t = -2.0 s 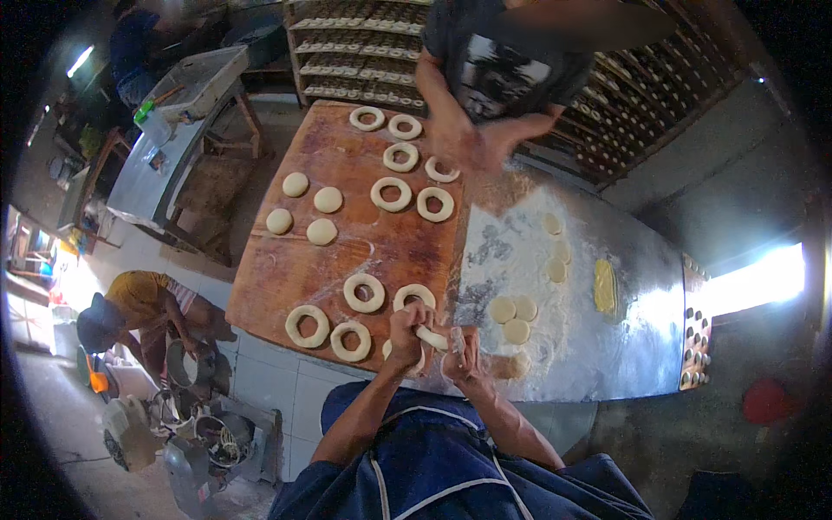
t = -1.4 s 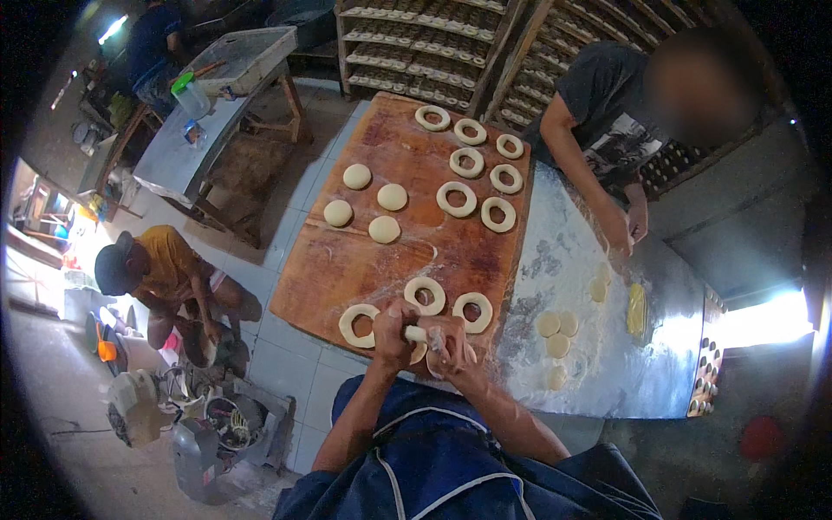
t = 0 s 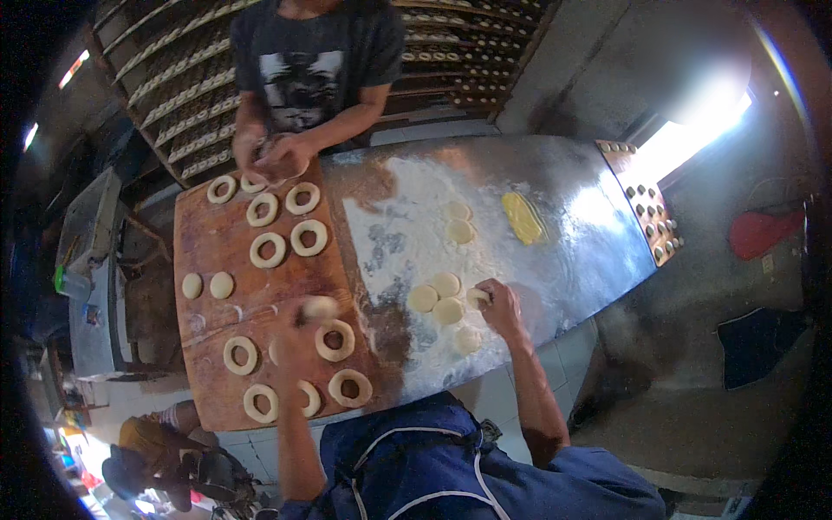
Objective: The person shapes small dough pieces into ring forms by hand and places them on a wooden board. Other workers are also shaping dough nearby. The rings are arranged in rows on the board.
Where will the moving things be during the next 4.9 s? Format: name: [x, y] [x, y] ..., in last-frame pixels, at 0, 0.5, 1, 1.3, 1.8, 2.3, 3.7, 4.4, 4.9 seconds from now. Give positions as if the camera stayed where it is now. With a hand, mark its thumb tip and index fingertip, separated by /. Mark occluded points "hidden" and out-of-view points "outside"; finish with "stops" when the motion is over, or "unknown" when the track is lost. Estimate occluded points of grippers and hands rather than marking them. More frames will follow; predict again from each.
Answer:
pale dough piece: [318, 308] [420, 331] [421, 323] stops
pale dough piece: [449, 311] [445, 311] [470, 297] [479, 298] [472, 318] [434, 335] [254, 430] [218, 404] [216, 407]
left hand: [318, 321]/[306, 307] [432, 330]/[425, 317] [467, 305]/[462, 298] [469, 302]/[464, 291] [460, 309]/[450, 304] [417, 318]/[425, 329] [235, 418]/[249, 416] [212, 405]/[199, 398] [232, 427]/[220, 415]
right hand: [476, 299]/[479, 283] [448, 319]/[443, 305] [473, 306]/[475, 277] [483, 314]/[474, 281] [476, 308]/[461, 318] [435, 335]/[432, 315] [262, 430]/[271, 425] [340, 383]/[325, 363] [455, 330]/[447, 319]

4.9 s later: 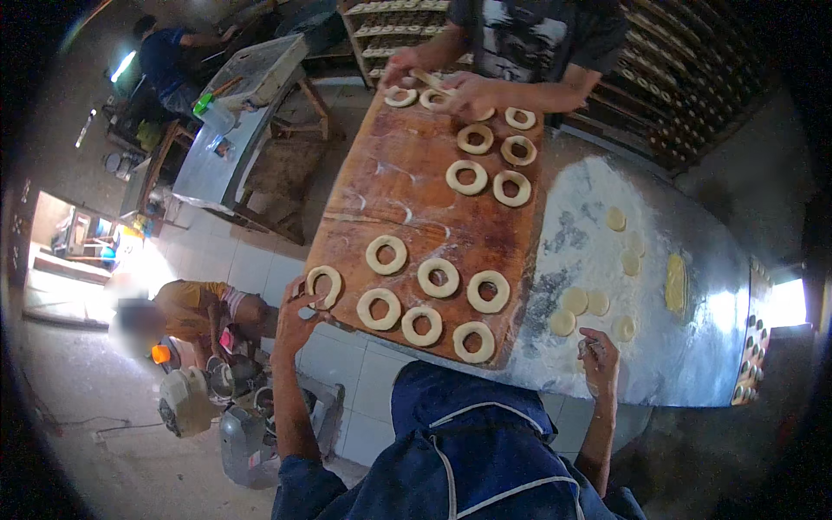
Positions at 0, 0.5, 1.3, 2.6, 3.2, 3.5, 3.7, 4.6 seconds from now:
pale dough piece: [562, 322] [562, 322] [594, 333] [521, 321] [409, 296] [363, 273] [345, 249] [337, 241]
left hand: [324, 312]/[321, 296] [379, 300]/[363, 287] [590, 335]/[588, 329] [519, 301]/[518, 309] [394, 274]/[407, 279] [336, 258]/[354, 261] [314, 242]/[330, 244] [472, 262]/[465, 244]
right hand: [583, 346]/[583, 332] [582, 332]/[588, 324] [596, 346]/[616, 317] [525, 335]/[530, 309] [420, 306]/[417, 291] [349, 264]/[357, 268] [341, 255]/[347, 243] [571, 306]/[583, 306]

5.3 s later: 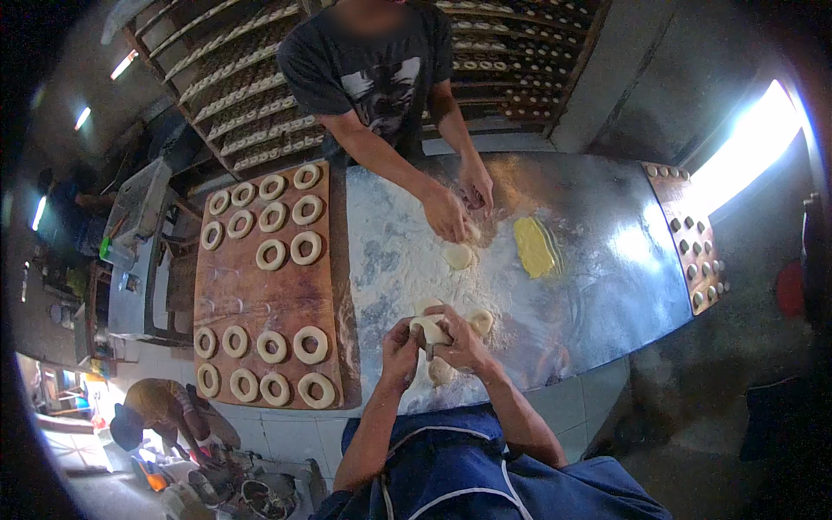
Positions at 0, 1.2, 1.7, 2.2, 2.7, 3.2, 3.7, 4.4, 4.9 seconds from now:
pale dough piece: [430, 329] [371, 342] [338, 334] [315, 294] [306, 295] stops
pale dough piece: [430, 308] [430, 308] [430, 308] [430, 308] [434, 318] [443, 325] [447, 334] [412, 341] [367, 344]
left hand: [423, 330]/[424, 322] [344, 323]/[360, 329] [322, 315]/[327, 321] [298, 283]/[293, 279] [409, 330]/[410, 319] [443, 329]/[441, 320] [423, 328]/[425, 319] [406, 326]/[403, 333] [340, 325]/[348, 330]
right hand: [429, 346]/[433, 313] [392, 346]/[379, 324] [353, 342]/[349, 323] [344, 305]/[352, 288] [442, 326]/[451, 315] [445, 334]/[459, 304] [460, 315]/[449, 318] [411, 340]/[415, 318] [384, 341]/[391, 332]

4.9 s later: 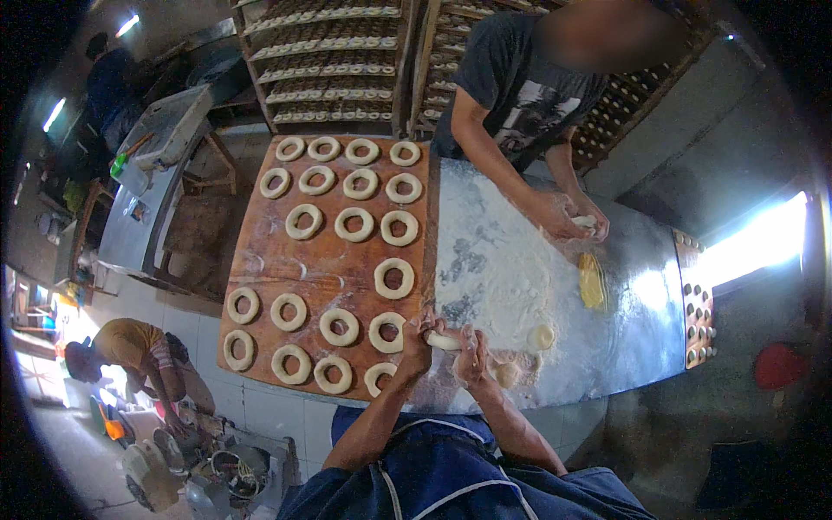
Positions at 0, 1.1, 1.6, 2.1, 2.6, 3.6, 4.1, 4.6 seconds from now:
pale dough piece: [541, 338] [541, 338] [535, 336] [536, 339] [530, 341] [370, 369] [328, 334] [309, 268]
pale dough piece: [443, 341] [355, 278] stops
left hand: [429, 317]/[432, 324] [338, 261]/[330, 256] [417, 301]/[411, 283] [537, 343]/[535, 333] [528, 334]/[528, 322] [350, 342]/[360, 352] [305, 313]/[321, 311] [291, 253]/[284, 256]
right hand: [454, 339]/[459, 331] [391, 314]/[415, 275] [542, 344]/[551, 337] [536, 346]/[553, 325] [550, 325]/[532, 331] [382, 388]/[374, 365] [345, 341]/[337, 327] [335, 284]/[349, 251]

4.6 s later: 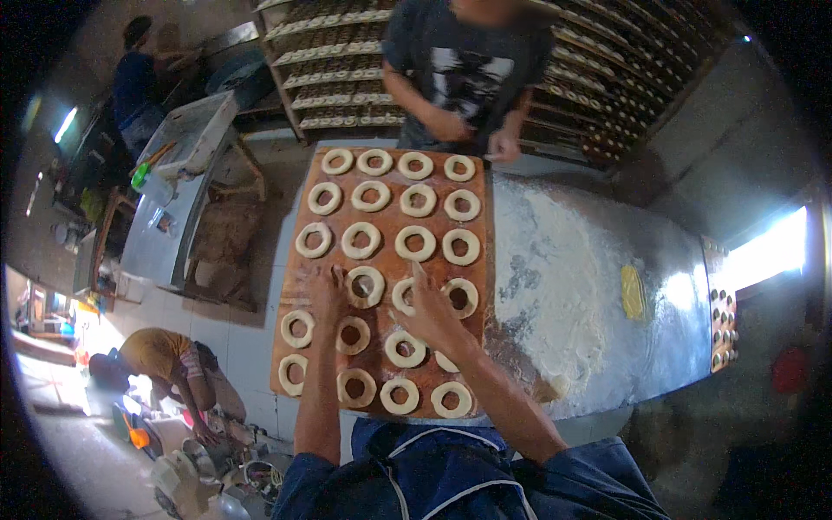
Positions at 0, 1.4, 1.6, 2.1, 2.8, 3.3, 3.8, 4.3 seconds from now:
pale dough piece: [549, 389] [572, 364] [577, 364] [552, 361] [447, 348] [371, 324] [329, 316] [310, 285]
left hand: [346, 272]/[338, 274] [573, 369]/[566, 362] [573, 366]/[570, 357] [536, 346]/[533, 343] [433, 329]/[433, 334] [342, 309]/[356, 314] [295, 297]/[316, 298] [302, 280]/[296, 277]
right hand: [401, 307]/[414, 273] [567, 371]/[582, 349] [573, 374]/[581, 346] [553, 352]/[546, 346] [452, 360]/[457, 331] [397, 346]/[394, 330] [333, 328]/[332, 310] [367, 332]/[371, 291]

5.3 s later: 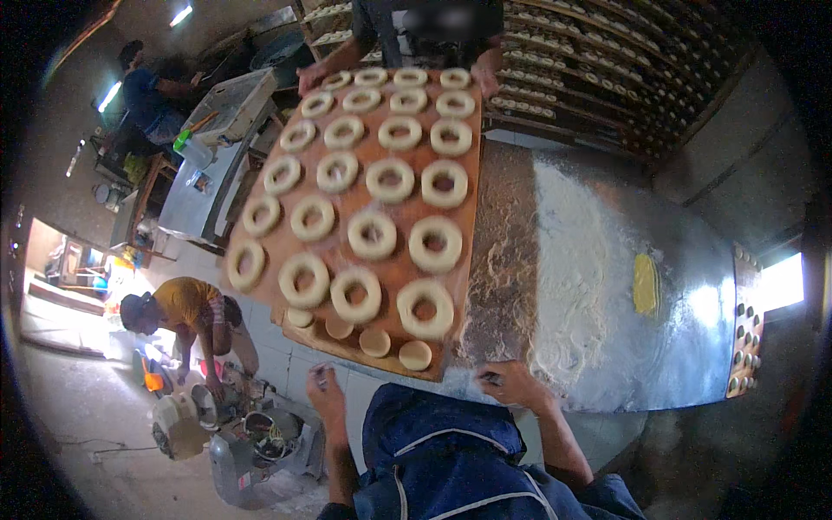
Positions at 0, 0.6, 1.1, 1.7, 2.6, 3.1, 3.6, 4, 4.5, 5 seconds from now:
round dough disc: [376, 342] [381, 352] [538, 332] [528, 326] stops
pale dough piece: [415, 355] [408, 367] [571, 327] [562, 344] [526, 354] [470, 358] [420, 364] [410, 378] [416, 356] [415, 357]
round dough disc: hidden [424, 318] [424, 318] [424, 318] [424, 318] [424, 318] [424, 318] [424, 318] [424, 316] [448, 337]
left hand: [327, 367]/[326, 364] [388, 353]/[378, 342] [533, 340]/[537, 317] [558, 347]/[560, 335] [514, 329]/[513, 335] [451, 333]/[459, 343] [404, 339]/[413, 349] [406, 349]/[409, 357] [416, 350]/[412, 340] [387, 301]/[386, 283]
right hand: [485, 381]/[483, 375] [412, 376]/[407, 353] [573, 328]/[581, 320] [564, 355]/[577, 330] [550, 332]/[523, 345] [484, 341]/[474, 349] [434, 372]/[431, 365] [410, 378]/[415, 372] [434, 335]/[439, 307] [457, 342]/[461, 325]

